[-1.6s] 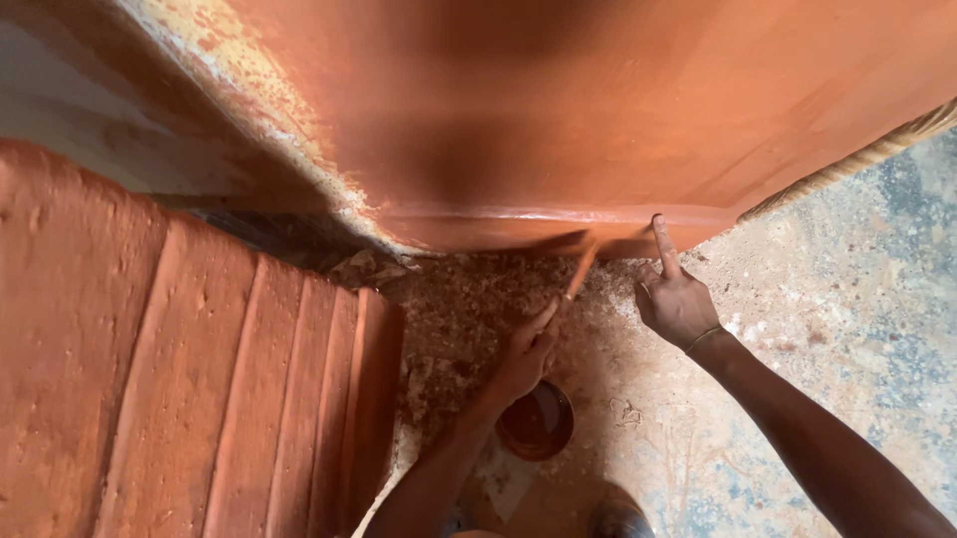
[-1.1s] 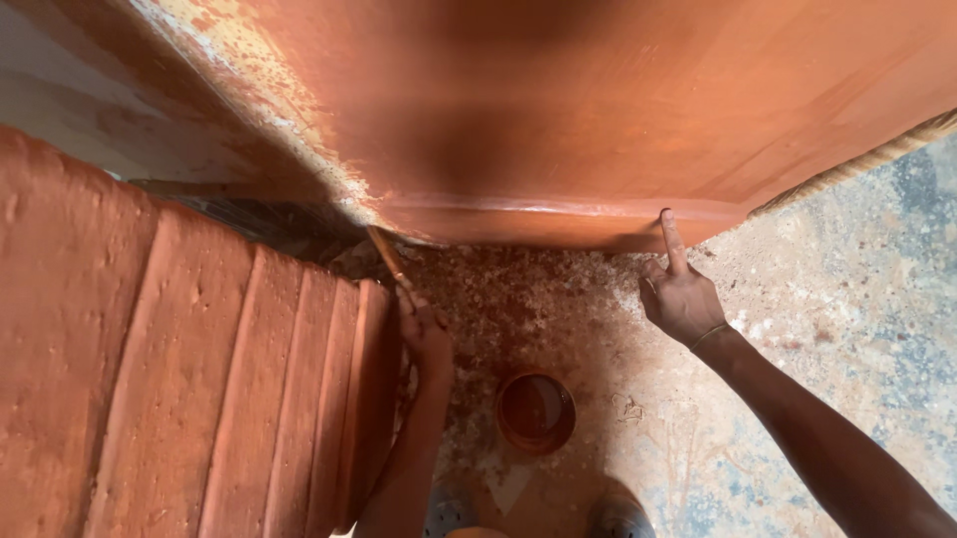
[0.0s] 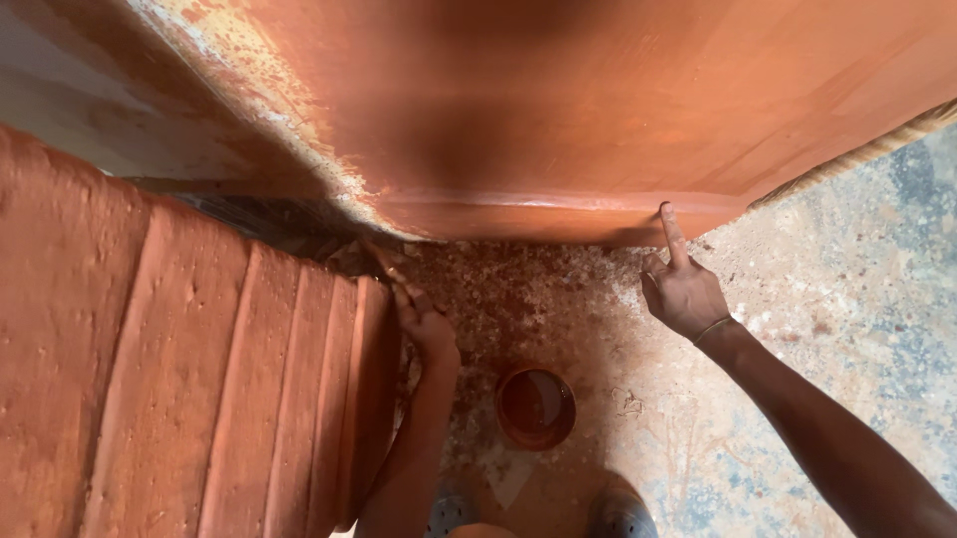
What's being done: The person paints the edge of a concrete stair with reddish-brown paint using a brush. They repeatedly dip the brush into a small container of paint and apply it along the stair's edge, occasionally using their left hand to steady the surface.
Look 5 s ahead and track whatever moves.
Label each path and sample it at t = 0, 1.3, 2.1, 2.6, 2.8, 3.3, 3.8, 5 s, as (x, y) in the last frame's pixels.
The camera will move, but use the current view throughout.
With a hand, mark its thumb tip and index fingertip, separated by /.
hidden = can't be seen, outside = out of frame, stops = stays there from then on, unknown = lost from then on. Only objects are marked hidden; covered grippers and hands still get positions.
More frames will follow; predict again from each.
wide flat paintbrush: (389, 272) (567, 263) (471, 258) (513, 254) (591, 270) (540, 268) (567, 273) (752, 297)
left hand: (418, 289)/(403, 275) (557, 306)/(567, 292) (477, 304)/(470, 276) (529, 291)/(524, 264) (569, 322)/(567, 295) (538, 316)/(534, 292) (566, 334)/(552, 304) (501, 252)/(457, 208)
right hand: (650, 271)/(654, 267) (654, 269)/(661, 279) (654, 274)/(657, 269) (645, 275)/(651, 267) (645, 274)/(650, 260) (643, 289)/(654, 274) (569, 312)/(569, 293) (733, 321)/(737, 316)

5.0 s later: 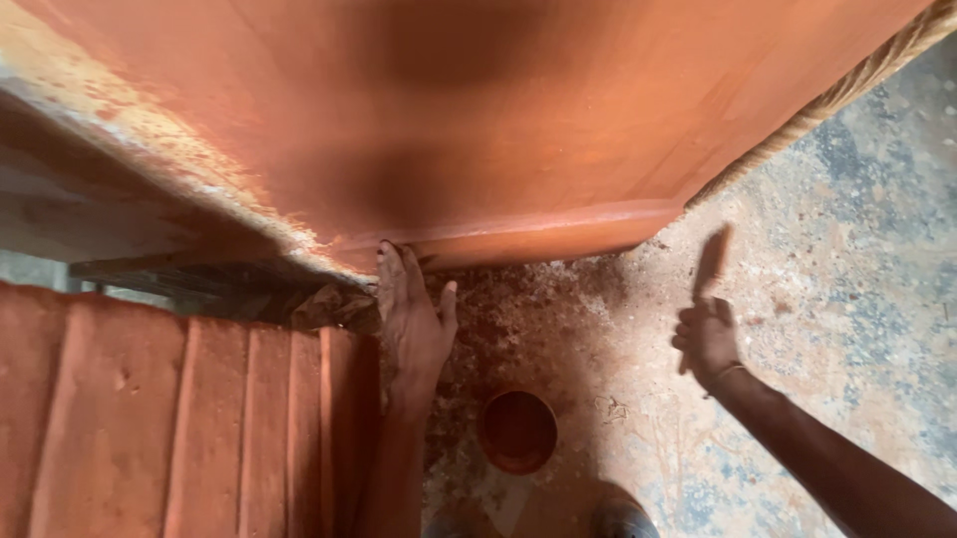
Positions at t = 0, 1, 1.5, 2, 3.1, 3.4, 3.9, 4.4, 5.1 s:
wide flat paintbrush: (707, 278) (636, 265) (587, 273) (609, 270) (511, 298) (608, 284) (573, 283) (665, 292) (569, 283)
left hand: (451, 280)/(401, 246) (425, 283)/(392, 239) (430, 278)/(396, 238) stops
right hand: (694, 304)/(698, 298) (629, 297)/(630, 289) (592, 300)/(592, 286) (596, 292)/(596, 285) (527, 323)/(524, 317) (613, 306)/(611, 299) (564, 320)/(568, 310) (646, 317)/(656, 300) (571, 329)/(573, 304)

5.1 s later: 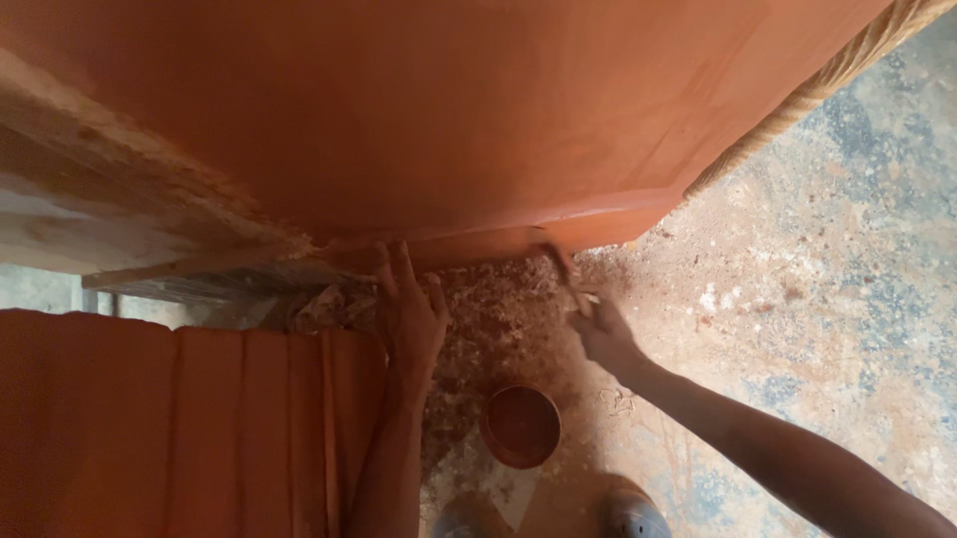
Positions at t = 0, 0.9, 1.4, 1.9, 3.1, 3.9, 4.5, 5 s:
wide flat paintbrush: (568, 276) (550, 276) (688, 258) (592, 275) (633, 257) (719, 253) (617, 265) (610, 261)
right hand: (572, 322)/(573, 297) (574, 319)/(566, 304) (667, 297)/(682, 277) (591, 309)/(593, 293) (631, 293)/(634, 284) (701, 297)/(707, 272) (622, 305)/(625, 288) (608, 302)/(618, 278)

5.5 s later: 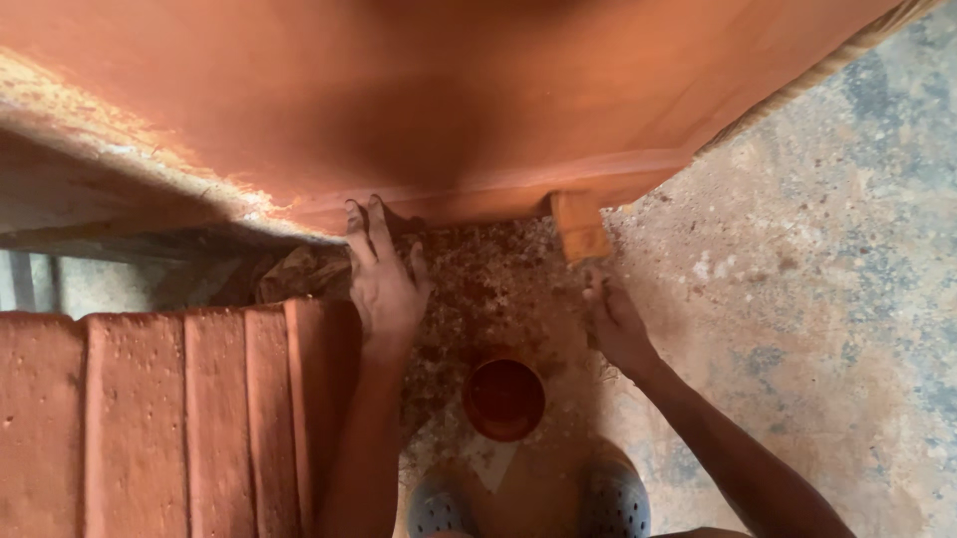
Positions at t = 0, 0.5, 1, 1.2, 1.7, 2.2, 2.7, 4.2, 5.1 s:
wide flat paintbrush: (586, 244) (545, 260) (544, 239) (523, 249) (500, 242) (479, 240) (475, 242) (538, 384) (553, 393)
left hand: (411, 245)/(366, 194) (415, 245)/(366, 197) (415, 238)/(367, 191) (419, 239)/(370, 193) (412, 246)/(368, 201) (401, 247)/(373, 194) (401, 252)/(370, 194) (385, 241)/(362, 185) (387, 238)/(361, 185)
right hand: (588, 291)/(584, 294) (549, 291)/(551, 271) (555, 303)/(548, 276) (526, 300)/(523, 287) (512, 277)/(499, 267) (496, 286)/(493, 264) (485, 263)/(491, 258) (586, 413)/(558, 379) (603, 413)/(581, 397)

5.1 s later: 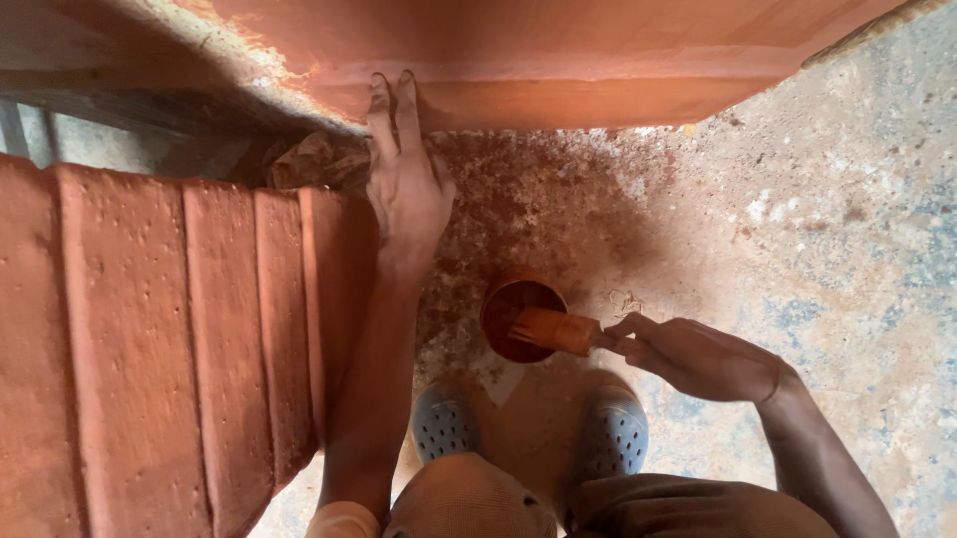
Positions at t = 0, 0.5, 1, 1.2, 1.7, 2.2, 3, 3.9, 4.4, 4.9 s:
wide flat paintbrush: (576, 333) (583, 326) (580, 337) (582, 339) (603, 180) (798, 182) (781, 198) (741, 202) (507, 200) (712, 201)
left hand: (417, 146)/(397, 76) (413, 150)/(392, 79) (414, 148)/(393, 76) (414, 150)/(395, 77) (430, 166)/(402, 89) (432, 171)/(403, 97) (432, 167)/(407, 95) (435, 170)/(408, 99) (434, 176)/(408, 102) (437, 167)/(410, 98)
right hand: (628, 359)/(604, 341) (635, 344)/(612, 334) (634, 352)/(612, 341) (635, 353)/(614, 346) (645, 247)/(623, 217) (775, 230)/(794, 205) (771, 236)/(773, 222) (723, 239)/(732, 219) (569, 235)/(552, 237) (697, 239)/(708, 221)

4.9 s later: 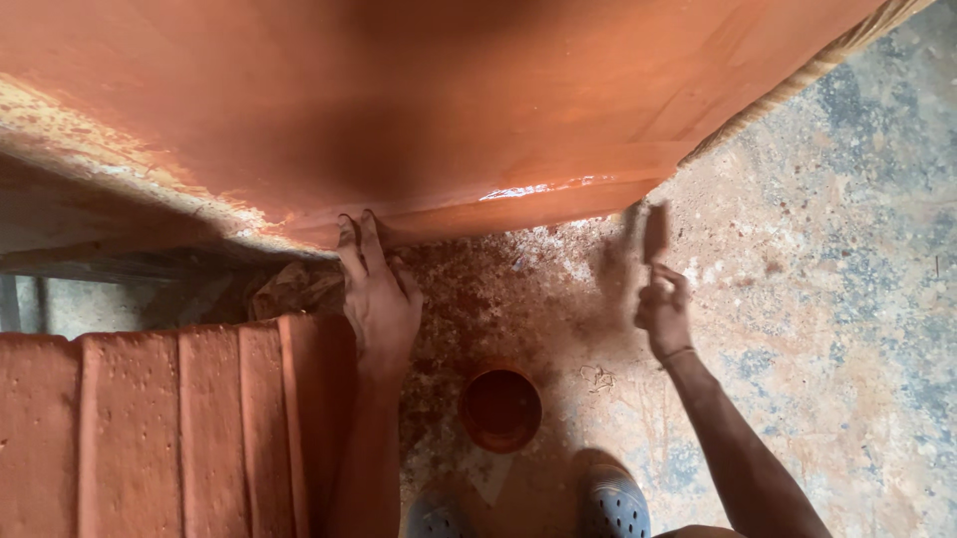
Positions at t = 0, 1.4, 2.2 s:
wide flat paintbrush: (655, 248) (517, 237) (367, 264)
left hand: (396, 263)/(363, 212) (390, 264)/(362, 215) (297, 290)/(246, 261)
right hand: (650, 284)/(656, 265) (540, 295)/(533, 265) (400, 304)/(389, 296)

